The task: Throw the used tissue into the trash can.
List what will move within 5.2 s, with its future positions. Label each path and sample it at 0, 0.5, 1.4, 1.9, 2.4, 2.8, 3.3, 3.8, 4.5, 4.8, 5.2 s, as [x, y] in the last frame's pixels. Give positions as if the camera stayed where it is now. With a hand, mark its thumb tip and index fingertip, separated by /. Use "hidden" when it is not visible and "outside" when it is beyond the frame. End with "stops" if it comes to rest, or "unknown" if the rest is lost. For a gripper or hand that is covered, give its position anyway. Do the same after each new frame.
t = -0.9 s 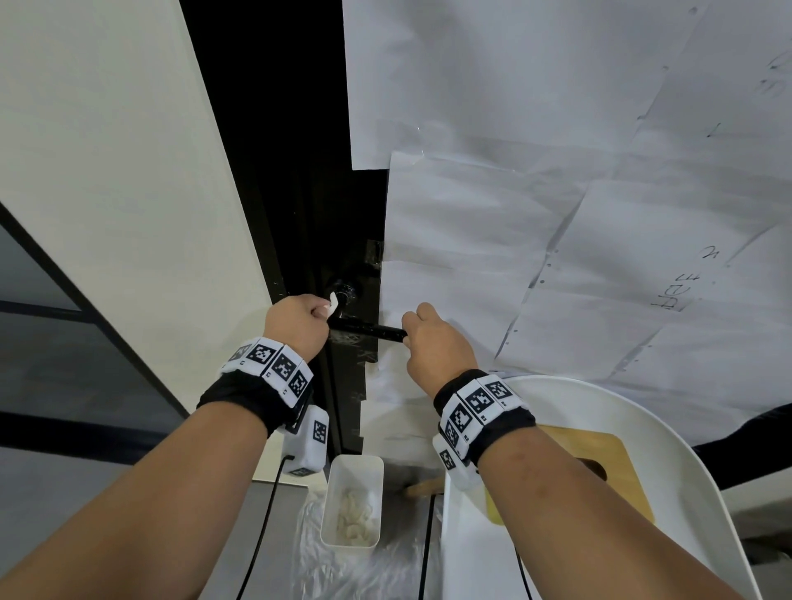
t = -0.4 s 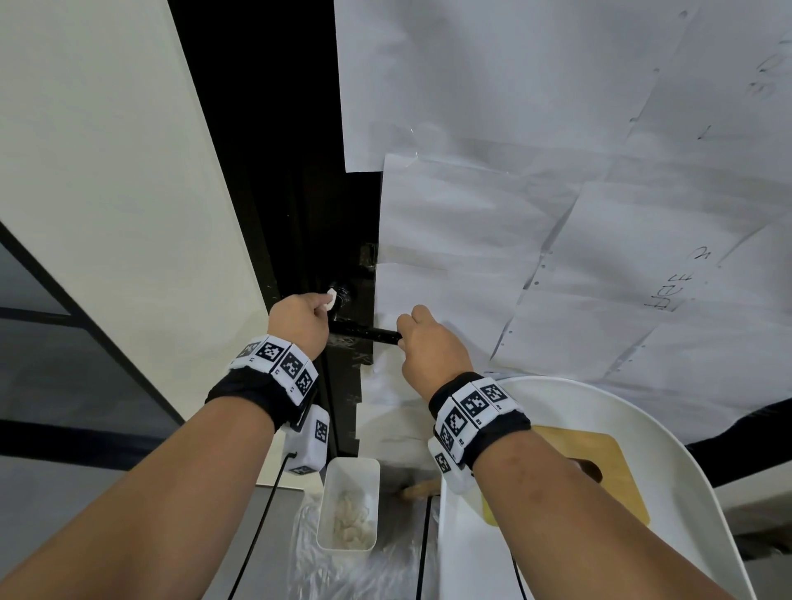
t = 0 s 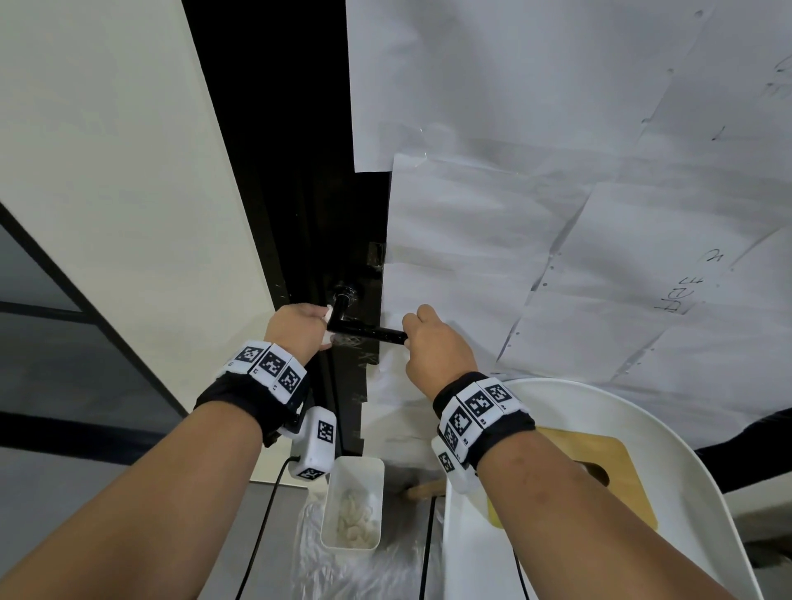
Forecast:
crumpled white tissue: [328, 323] [330, 329] [335, 341] [344, 342] [342, 315] [352, 314] [350, 304] [369, 349] [343, 339] [345, 328] [377, 323]
left hand: [321, 317]/[327, 307] [329, 327]/[347, 319] [324, 333]/[330, 338] [342, 349]/[340, 337] [326, 323]/[340, 312] [336, 319]/[349, 310] [337, 311]/[348, 294] [358, 348]/[370, 340] [341, 341]/[340, 333] [337, 328]/[346, 322] [355, 328]/[368, 303]

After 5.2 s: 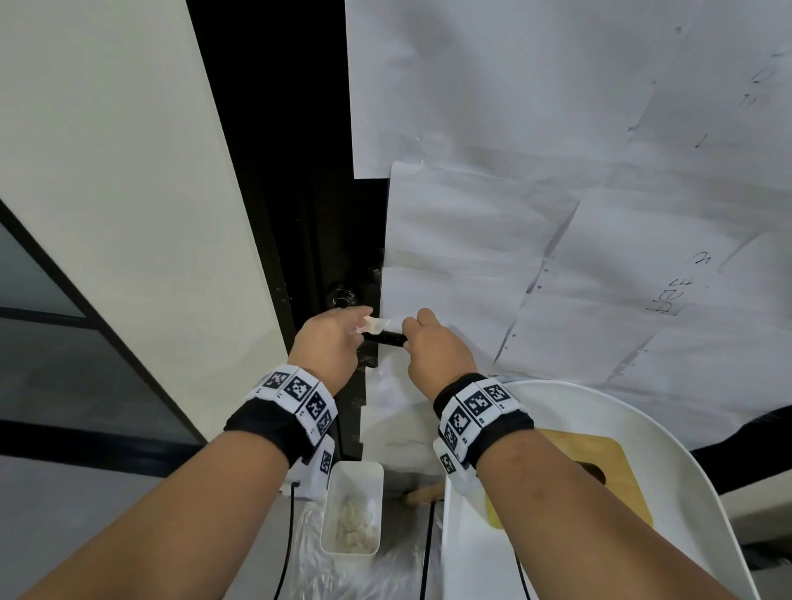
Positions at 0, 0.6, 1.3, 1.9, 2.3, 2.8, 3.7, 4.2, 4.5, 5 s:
crumpled white tissue: [376, 325] [375, 327] [386, 336] [396, 345] [411, 349] [415, 339] [382, 337] [368, 339] [365, 370] [357, 436]
left hand: [355, 331]/[368, 305] [363, 330]/[366, 322] [346, 327]/[347, 315] [346, 324]/[346, 316] [346, 323]/[344, 315] [347, 324]/[347, 315] [377, 341]/[369, 331] [362, 337]/[359, 337] [357, 371]/[357, 367] [343, 438]/[351, 431]
right hand: [419, 344]/[413, 344] [376, 329]/[379, 319] [422, 343]/[410, 341] [426, 349]/[409, 343] [431, 351]/[424, 340] [435, 340]/[429, 331] [392, 336]/[389, 326] [385, 347]/[381, 339] [383, 375]/[378, 368] [373, 436]/[366, 432]

